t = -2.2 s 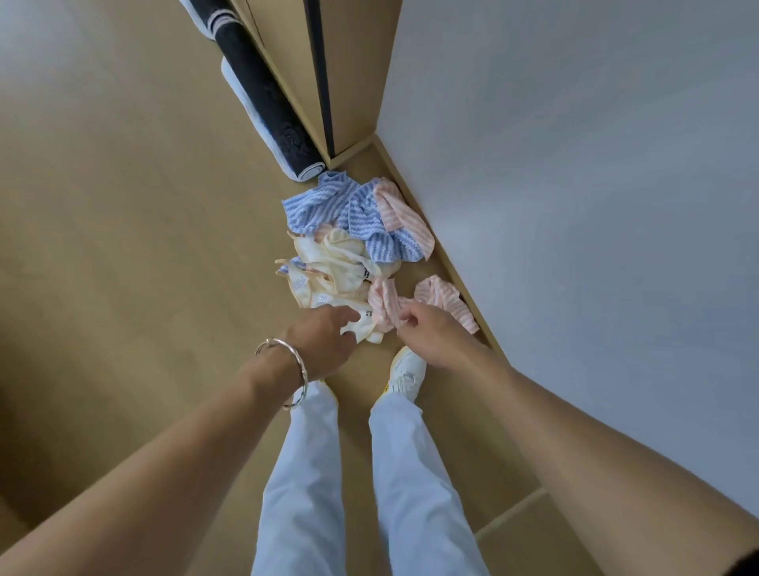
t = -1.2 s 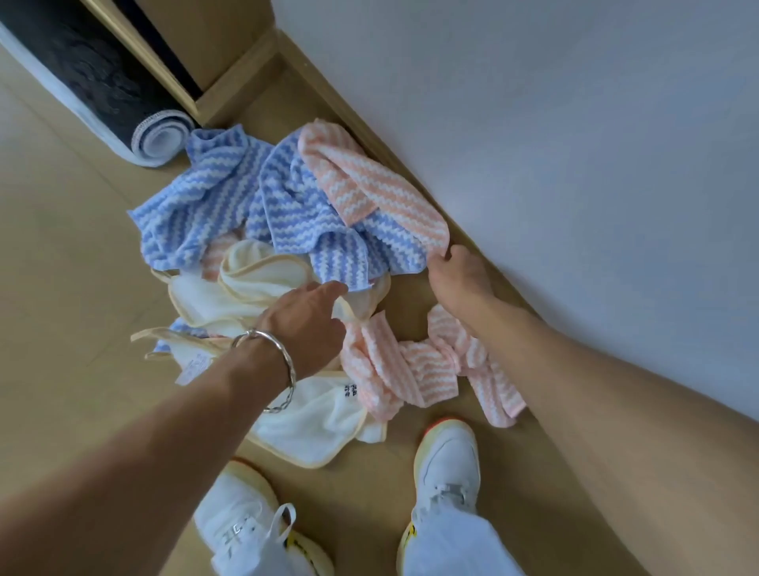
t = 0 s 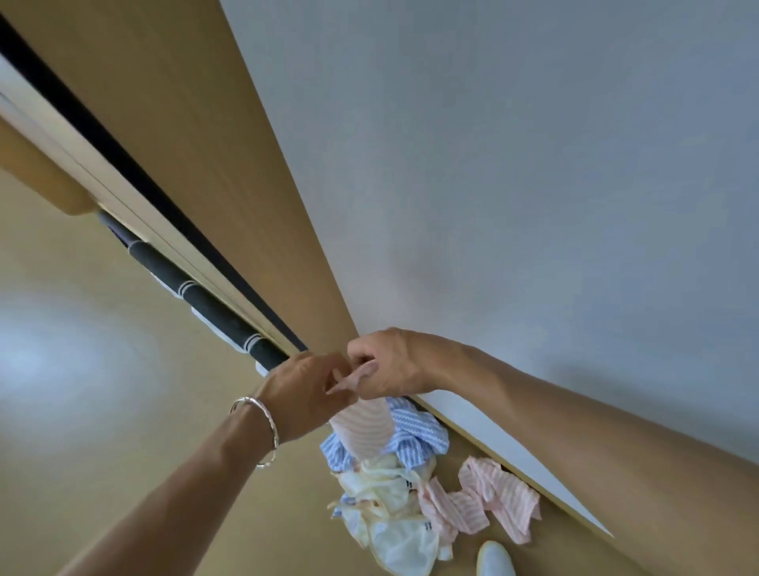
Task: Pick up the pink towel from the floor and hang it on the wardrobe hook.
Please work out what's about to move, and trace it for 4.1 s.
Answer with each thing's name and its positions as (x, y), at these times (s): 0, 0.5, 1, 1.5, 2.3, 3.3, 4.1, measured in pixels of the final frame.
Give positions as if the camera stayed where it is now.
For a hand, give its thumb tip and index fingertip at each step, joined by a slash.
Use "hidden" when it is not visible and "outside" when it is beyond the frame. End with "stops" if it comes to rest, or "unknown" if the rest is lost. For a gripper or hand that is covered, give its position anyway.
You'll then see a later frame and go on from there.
pink and white striped towel: (363, 418) (240, 309) outside hidden hidden hidden hidden
left hand: (366, 380)/(349, 385) (15, 231)/(32, 247) unknown
right hand: (349, 384)/(366, 382) (227, 51)/(203, 78) unknown

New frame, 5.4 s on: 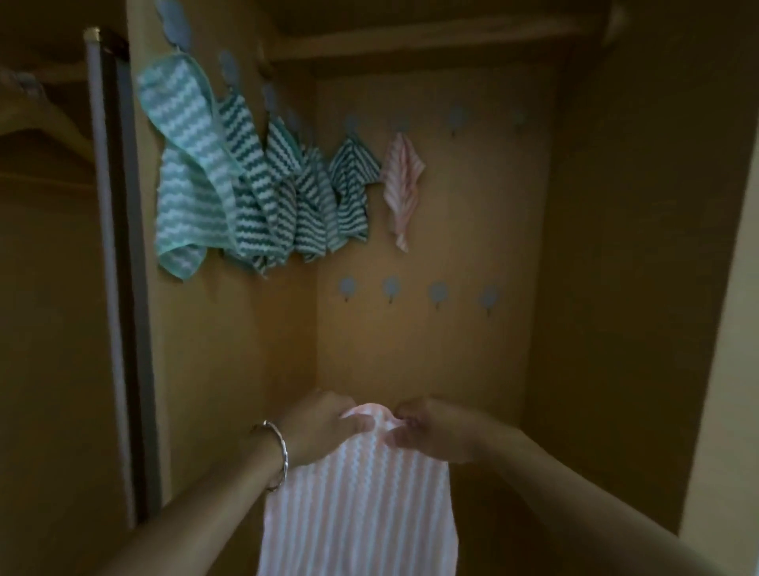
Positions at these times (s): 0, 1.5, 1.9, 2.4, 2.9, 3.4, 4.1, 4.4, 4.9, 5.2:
pink and white striped towel: (362, 499) (456, 197) (458, 187) (452, 201) (457, 174) (457, 174) hidden hidden hidden hidden
left hand: (374, 413)/(339, 426) (445, 133)/(447, 130) (448, 124)/(449, 113) (453, 156)/(452, 136) (451, 234)/(460, 205) (475, 303)/(489, 269) outside unknown
right hand: (384, 431)/(393, 439) (469, 140)/(458, 137) (465, 127)/(457, 121) (457, 160)/(454, 145) (454, 241)/(452, 226) (475, 306)/(479, 282) outside unknown

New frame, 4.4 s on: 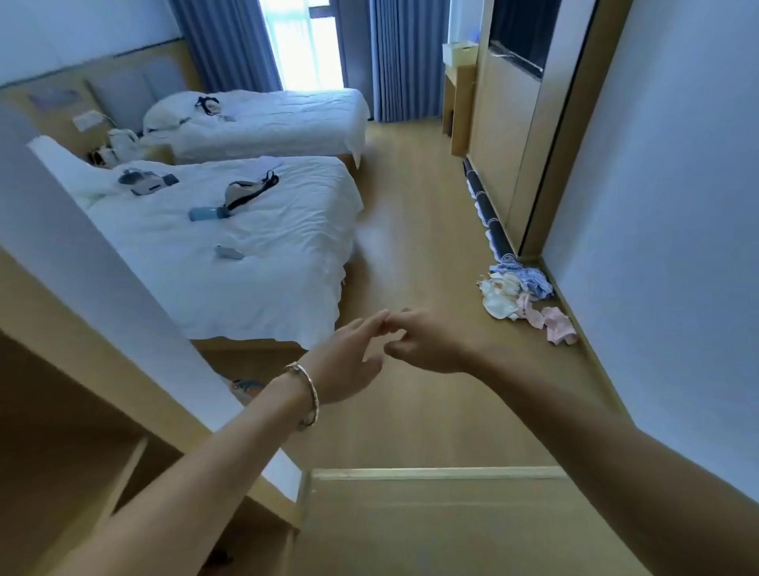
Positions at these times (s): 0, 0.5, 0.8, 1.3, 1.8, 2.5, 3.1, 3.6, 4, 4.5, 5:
left hand: (384, 352)/(395, 309) (502, 383)/(495, 348) (514, 352)/(509, 329) (494, 278)/(498, 270) (531, 248)/(535, 245) (564, 213)/(567, 210) (547, 185)/(551, 184) (535, 212)/(537, 213) (534, 258)/(535, 259) (531, 299)/(532, 301) (537, 310)/(539, 312)
right hand: (387, 345)/(368, 335) (511, 374)/(501, 359) (519, 353)/(516, 339) (514, 283)/(514, 280) (544, 250)/(544, 249) (580, 219)/(574, 221) (564, 189)/(561, 195) (555, 223)/(551, 227) (546, 265)/(541, 270) (555, 304)/(555, 310) (552, 313)/(551, 318)

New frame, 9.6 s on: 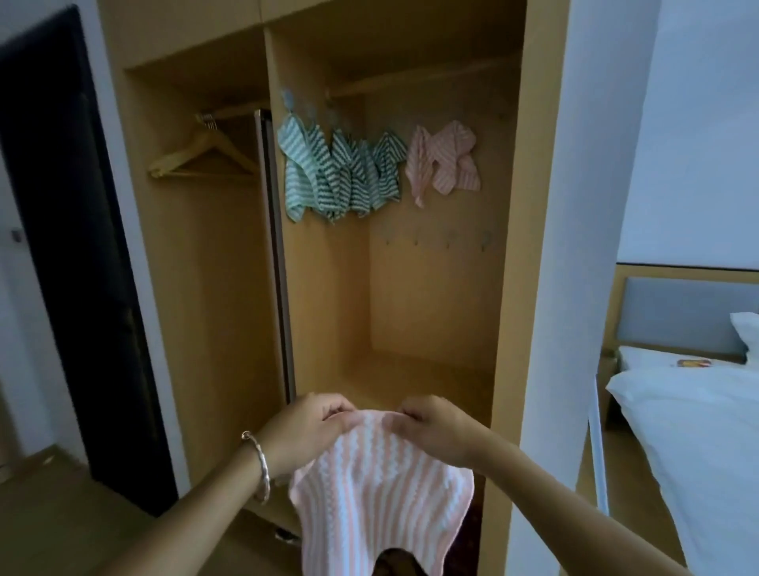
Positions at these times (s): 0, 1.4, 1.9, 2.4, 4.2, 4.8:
pink and white striped towel: (379, 493) (418, 213) (444, 206) (459, 183) (478, 153) (479, 158)
left hand: (362, 413)/(361, 428) (429, 164)/(425, 166) (465, 165)/(463, 155) (472, 142)/(489, 130) (484, 178)/(487, 169) (466, 233)/(470, 211)
right hand: (384, 413)/(394, 438) (440, 174)/(436, 173) (477, 171)/(470, 158) (495, 140)/(485, 138) (489, 177)/(490, 170) (466, 229)/(472, 211)

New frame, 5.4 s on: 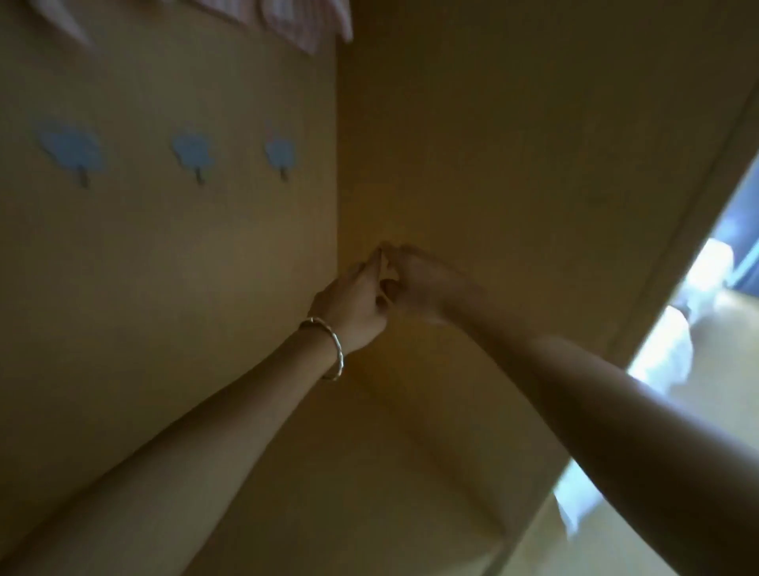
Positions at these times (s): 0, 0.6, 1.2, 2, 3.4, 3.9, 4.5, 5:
left hand: (384, 290)/(386, 237) outside outside outside outside outside outside outside
right hand: (381, 282)/(377, 243) outside outside unknown

